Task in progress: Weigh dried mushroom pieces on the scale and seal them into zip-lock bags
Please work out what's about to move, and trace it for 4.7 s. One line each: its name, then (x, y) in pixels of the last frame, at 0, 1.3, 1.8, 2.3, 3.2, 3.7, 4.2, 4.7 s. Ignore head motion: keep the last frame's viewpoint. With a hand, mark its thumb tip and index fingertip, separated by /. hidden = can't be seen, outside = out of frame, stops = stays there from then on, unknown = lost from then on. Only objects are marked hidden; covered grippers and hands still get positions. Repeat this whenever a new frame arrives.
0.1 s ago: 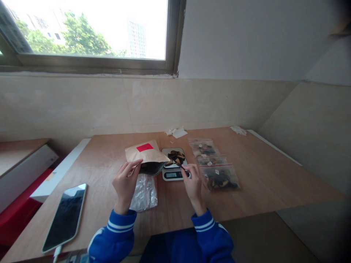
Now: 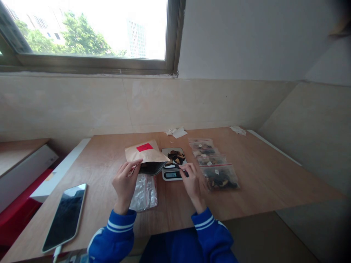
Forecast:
brown paper pouch with red label: (146, 156) (145, 157) (146, 158) (143, 158) (144, 159) (144, 159) (139, 155) (127, 146)
left hand: (140, 165)/(140, 161) (138, 171)/(139, 166) (138, 172)/(139, 167) (134, 168)/(134, 164) (136, 169)/(136, 165) (137, 171)/(137, 166) (121, 161)/(120, 158) (106, 134)/(102, 132)
right hand: (182, 168)/(179, 169) (140, 172)/(136, 169) (146, 175)/(136, 174) (192, 164)/(188, 163) (186, 169)/(178, 160) (178, 177)/(168, 176) (193, 165)/(191, 161) (185, 162)/(187, 159)

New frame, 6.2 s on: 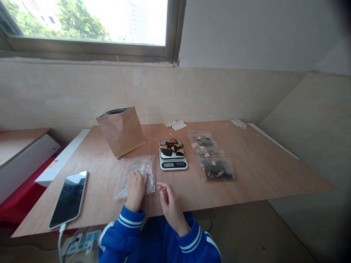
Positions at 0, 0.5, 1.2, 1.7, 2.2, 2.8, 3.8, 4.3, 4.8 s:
clear zip-lock bag: (135, 176) (138, 175) (147, 149) (141, 149) (145, 149) (144, 148) stops
handful of dried mushroom pieces: (177, 148) (177, 148) (177, 148) (176, 147) (179, 145) (154, 147) (150, 151) stops
bunch of dark dried mushroom pieces: (167, 152) (167, 152) (167, 152) (167, 152) (167, 152) hidden (170, 148) (176, 137) (154, 135)
left hand: (144, 174)/(143, 177) (153, 172)/(151, 180) (144, 149)/(144, 157) (137, 152)/(139, 159) (142, 153)/(142, 161) (146, 154)/(146, 162) (142, 153)/(143, 161) stops
right hand: (162, 192)/(157, 185) (156, 174)/(155, 171) (175, 151)/(177, 140) (175, 149)/(176, 145) (177, 146)/(180, 143) (150, 150)/(153, 141) (167, 149)/(169, 146) (172, 135)/(173, 138) (148, 131)/(148, 136)

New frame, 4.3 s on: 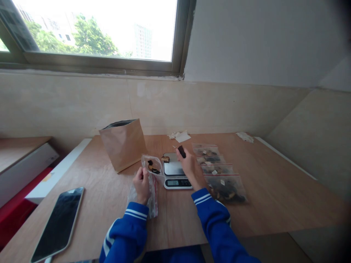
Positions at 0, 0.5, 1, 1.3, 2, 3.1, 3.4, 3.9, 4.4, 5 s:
clear zip-lock bag: (154, 168) (153, 167) (154, 168) (155, 168) (155, 169) (155, 170) (158, 171) (170, 180) (172, 191) (168, 188)
bunch of dark dried mushroom pieces: (182, 152) (158, 150) (158, 157) (160, 161) (157, 173) hidden hidden hidden hidden hidden
left hand: (145, 169)/(145, 178) (145, 169)/(145, 179) (146, 170)/(146, 179) (147, 170)/(146, 179) (145, 170)/(146, 179) (148, 171)/(147, 180) (150, 171)/(154, 177) (156, 175)/(159, 175) (159, 179)/(162, 181) (149, 176)/(154, 177)
right hand: (177, 149)/(177, 153) (152, 146)/(151, 151) (151, 155)/(154, 163) (152, 159)/(156, 166) (164, 161)/(163, 160) (160, 174)/(159, 170) (166, 173)/(165, 175) (187, 173)/(182, 171) (190, 180)/(183, 179) (185, 186)/(179, 185)

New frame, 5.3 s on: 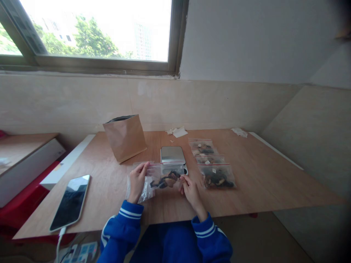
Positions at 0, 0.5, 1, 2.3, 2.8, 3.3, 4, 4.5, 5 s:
clear zip-lock bag: (166, 178) (166, 179) (168, 182) (169, 183) stops
left hand: (148, 164)/(151, 165) (151, 167)/(155, 166) (155, 171)/(155, 173) (154, 172)/(153, 173) (154, 173)/(153, 175) (152, 173)/(151, 173) (153, 172)/(153, 173) (154, 173)/(154, 174) (156, 175)/(156, 175)
right hand: (181, 177)/(177, 179) (183, 171)/(179, 172) (184, 172)/(181, 172) (189, 173)/(184, 172) stops

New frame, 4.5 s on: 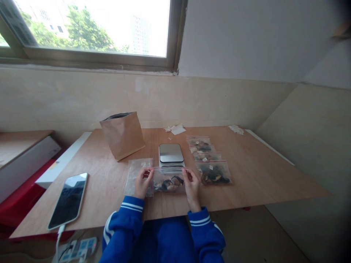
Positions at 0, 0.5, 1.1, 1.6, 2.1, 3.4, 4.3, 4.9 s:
left hand: (153, 170)/(153, 171) (155, 172)/(154, 172) (155, 172)/(154, 173) (157, 173)/(158, 173) (158, 173)/(158, 174) (161, 175)/(162, 176) (164, 179)/(163, 178) (165, 179)/(164, 178)
right hand: (184, 171)/(182, 170) (185, 171)/(182, 171) (181, 172)/(180, 171) (179, 173)/(178, 172) (178, 173)/(176, 171) (176, 175)/(175, 174) (173, 178)/(172, 178) (170, 180)/(169, 179)

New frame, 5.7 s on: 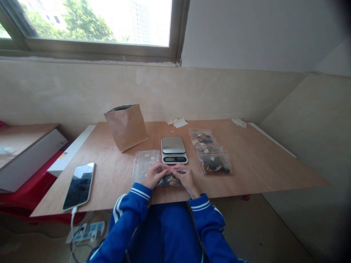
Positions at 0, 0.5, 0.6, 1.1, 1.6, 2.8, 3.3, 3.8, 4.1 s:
clear zip-lock bag: (169, 177) (169, 177) (169, 177) (170, 174) (169, 174) (218, 174) (215, 162) stops
filled zip-lock bag of mushrooms: (215, 164) (215, 164) (215, 164) (215, 164) (215, 164) (215, 164) (215, 150) stops
filled zip-lock bag of mushrooms: (210, 148) (210, 148) (210, 148) (210, 148) (210, 148) (210, 148) (208, 142) stops
left hand: (169, 169)/(169, 169) (168, 168)/(168, 168) (168, 167)/(168, 167) (165, 164)/(165, 165) (154, 159)/(160, 172) (156, 160)/(165, 169) (147, 150)/(150, 148) (127, 122)/(128, 123) (121, 111)/(121, 109)
right hand: (171, 170)/(171, 170) (173, 167)/(172, 168) (173, 166)/(172, 167) (178, 164)/(175, 164) (186, 162)/(180, 165) (211, 170)/(216, 162) (211, 164)/(218, 156) stops

